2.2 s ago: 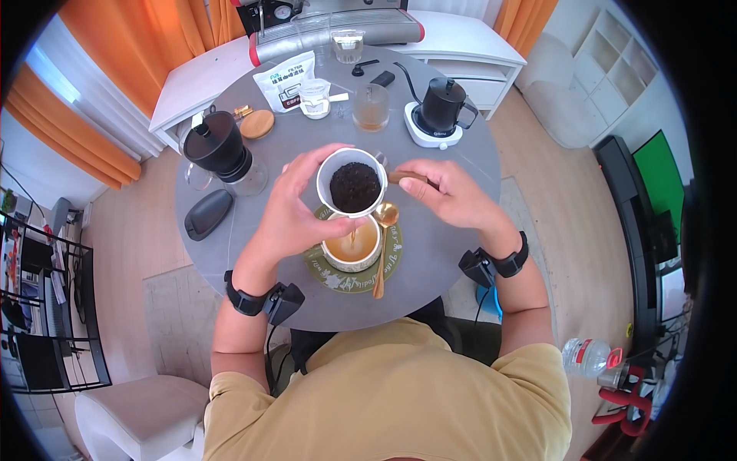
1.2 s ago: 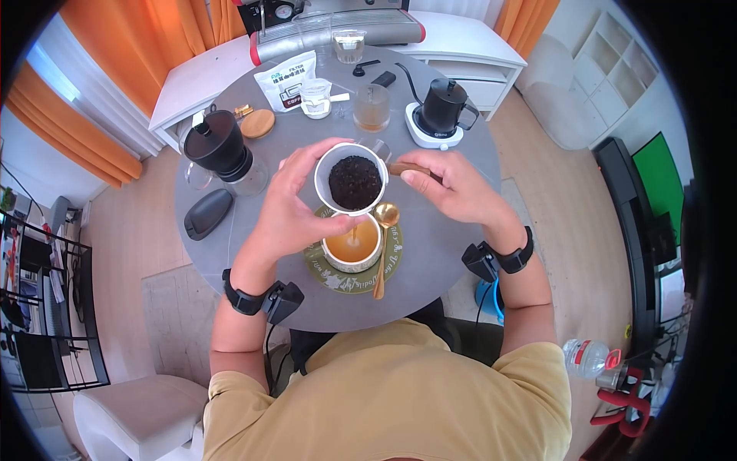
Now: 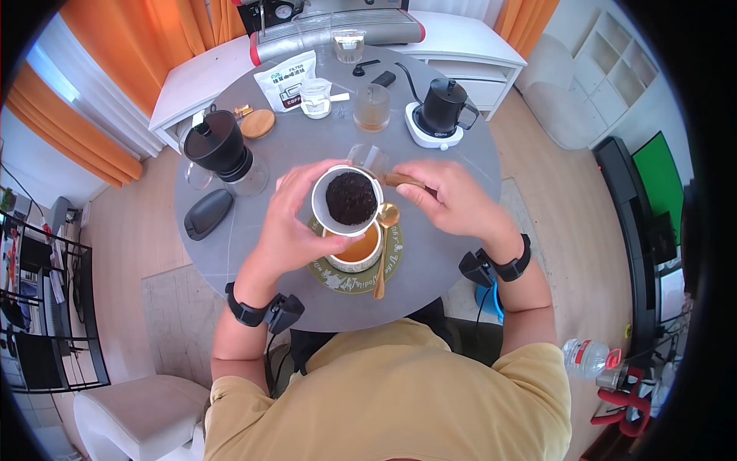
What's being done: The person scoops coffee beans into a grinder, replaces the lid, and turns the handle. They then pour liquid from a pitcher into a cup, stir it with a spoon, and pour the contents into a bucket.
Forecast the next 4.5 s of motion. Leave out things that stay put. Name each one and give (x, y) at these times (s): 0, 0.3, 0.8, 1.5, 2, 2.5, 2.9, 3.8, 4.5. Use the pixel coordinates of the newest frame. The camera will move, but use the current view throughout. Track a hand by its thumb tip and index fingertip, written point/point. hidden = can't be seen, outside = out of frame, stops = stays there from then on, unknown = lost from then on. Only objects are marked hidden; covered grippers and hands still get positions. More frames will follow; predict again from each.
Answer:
white filter cup with coffee grounds: (348, 201) (345, 209) (343, 228) (338, 232) (336, 237) (334, 242) (336, 244) (354, 187) (377, 126)
glass pitcher with wooden handle: (367, 163) (366, 169) (365, 183) (361, 185) (360, 184) (360, 189) (359, 195) (357, 218) (375, 151)
left hand: (350, 234)/(340, 165) (347, 240)/(341, 175) (346, 256)/(337, 196) (344, 259)/(335, 199) unknown
right hand: (405, 191)/(400, 177) (402, 198)/(397, 184) (401, 211)/(393, 193) (398, 214)/(396, 199) (398, 216)/(400, 202) (398, 221)/(399, 206) (396, 225)/(395, 209) (399, 196)/(385, 203) (404, 146)/(396, 156)

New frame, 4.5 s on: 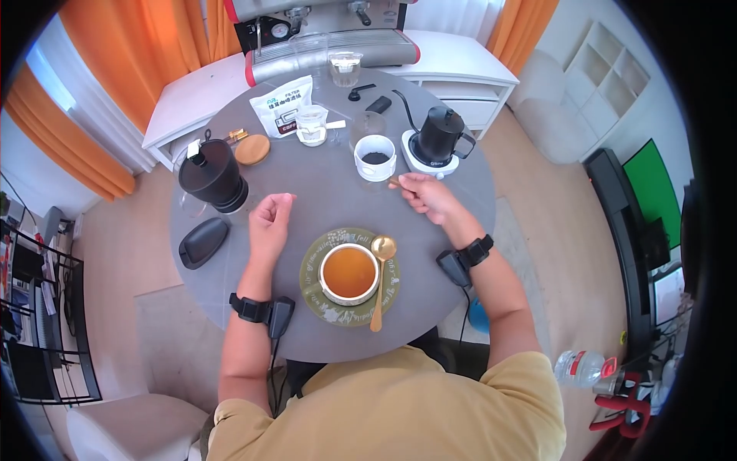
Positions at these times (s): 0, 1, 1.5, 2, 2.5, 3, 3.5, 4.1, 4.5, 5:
black gooseneck kettle: (439, 136) (438, 137) (461, 162) (473, 163) (471, 155) (480, 156) (475, 152) (475, 149) (474, 147) (465, 129)
right hand: (401, 177)/(392, 187) (468, 127)/(466, 137) (491, 142)/(497, 154) (501, 139)/(503, 152) (501, 131)/(502, 142) (511, 133)/(516, 147) (505, 127)/(509, 139) (505, 125)/(508, 137) (507, 122)/(513, 135) (499, 118)/(505, 135)

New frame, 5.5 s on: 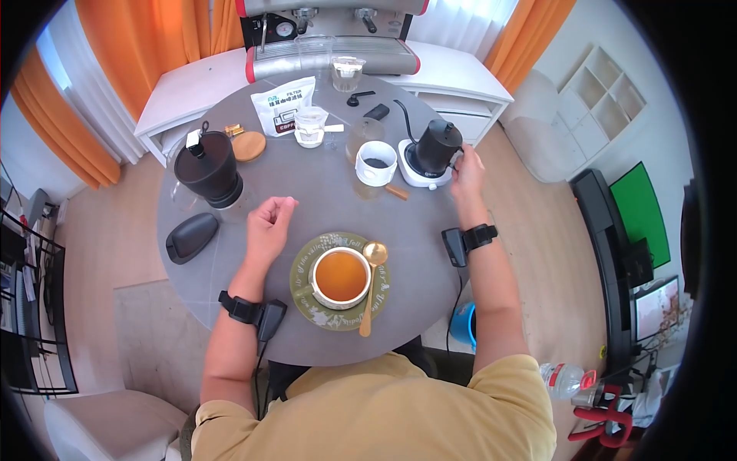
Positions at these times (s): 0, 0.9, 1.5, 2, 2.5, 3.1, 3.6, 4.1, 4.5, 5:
white filter cup with coffee grounds: (375, 164) (376, 162) (376, 163) (376, 163) (376, 163) (376, 163) (376, 163) (376, 163) (367, 167) (327, 201)
glass pitcher with wooden handle: (368, 188) (368, 188) (368, 188) (368, 188) (368, 188) (368, 188) (368, 186) (369, 188) (363, 191) (329, 225)
left hand: (291, 200)/(296, 206) (290, 202)/(295, 207) (290, 200)/(295, 207) (286, 198)/(291, 205) (285, 199)/(289, 205) (315, 236)/(308, 243) (316, 239)/(309, 247) (315, 239)/(308, 247) (315, 233)/(309, 240) (325, 234)/(303, 185)
right hand: (464, 142)/(463, 151) (367, 177)/(389, 141) (397, 155)/(406, 140) (409, 160)/(406, 173) (407, 162)/(406, 174) (399, 186)/(404, 195) (392, 188)/(393, 203) (392, 187)/(391, 201) (387, 187)/(383, 203) (359, 210)/(353, 217)

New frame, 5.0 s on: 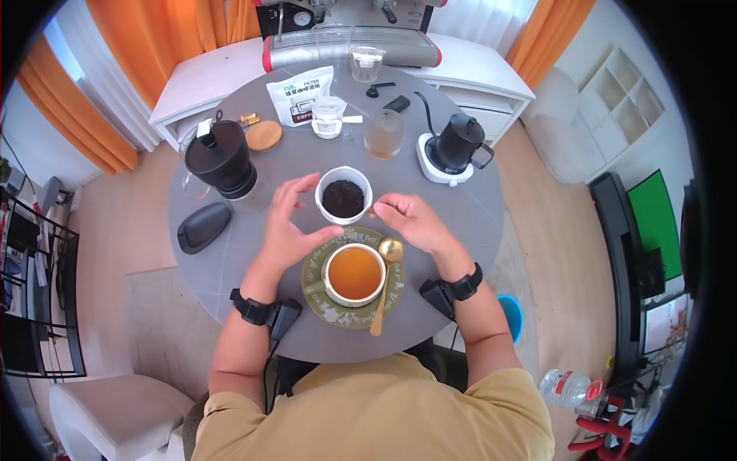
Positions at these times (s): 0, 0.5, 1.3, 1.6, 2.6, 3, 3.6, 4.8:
white filter cup with coffee grounds: (343, 195) (335, 209) (344, 236) (348, 267) (354, 279) (354, 281) (350, 287) (354, 269)
glass pitcher with wooden handle: (344, 220) (340, 232) (361, 216) (371, 230) (385, 234) (385, 232) (381, 234) (385, 255)
left hand: (340, 230)/(318, 178) (346, 243)/(328, 182) (354, 271)/(337, 202) (357, 299)/(342, 234) (362, 308)/(340, 235) (363, 309)/(340, 238) (359, 312)/(335, 240) (367, 300)/(343, 226)
right hand: (376, 206)/(369, 212) (370, 212)/(365, 219) (392, 229)/(391, 225) (402, 255)/(403, 247) (415, 261)/(422, 247) (415, 261)/(423, 246) (410, 264)/(421, 252) (407, 256)/(406, 261)

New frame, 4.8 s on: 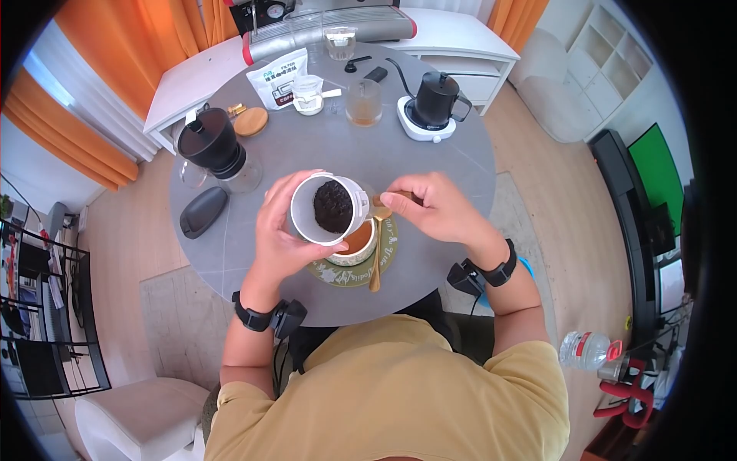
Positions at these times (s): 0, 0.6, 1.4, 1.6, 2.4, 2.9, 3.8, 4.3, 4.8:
white filter cup with coffee grounds: (328, 209) (359, 143) (374, 112) stops
glass pitcher with wooden handle: (362, 198) (360, 179) (371, 136) stops
long gold spoon: (378, 242) (378, 242) (378, 242) (378, 242) (399, 217) (367, 222) (364, 210) (365, 218) (383, 202)
left hand: (350, 244)/(318, 175) (302, 165)/(292, 135) (275, 158)/(286, 162) (275, 157)/(286, 162) (306, 176)/(306, 175) (318, 196)/(319, 195) stops
right hand: (386, 200)/(388, 208) (397, 159)/(393, 177) (395, 130)/(393, 147) (406, 137)/(413, 145) (410, 240)/(406, 234) (384, 220)/(378, 216) (375, 206)/(374, 206) (384, 189)/(375, 202) (412, 173)/(400, 185)

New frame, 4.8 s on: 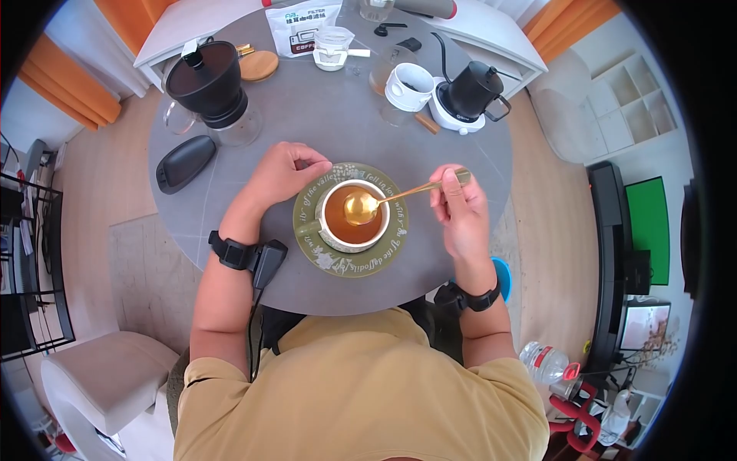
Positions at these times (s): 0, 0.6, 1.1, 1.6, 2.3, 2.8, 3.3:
long gold spoon: (408, 192) (422, 197) (419, 220) (431, 170) (387, 205) stops
left hand: (327, 167)/(326, 168) (327, 167)/(326, 168) (326, 168)/(326, 167) (327, 167)/(327, 166) (327, 167)/(326, 167) (296, 134)/(294, 142) (291, 209)/(291, 218)
right hand: (451, 170)/(432, 178) (468, 199)/(452, 198) (448, 257)/(445, 250) (481, 179)/(467, 174) (404, 241)/(408, 239) (414, 198)/(413, 210) (401, 195)/(400, 211)

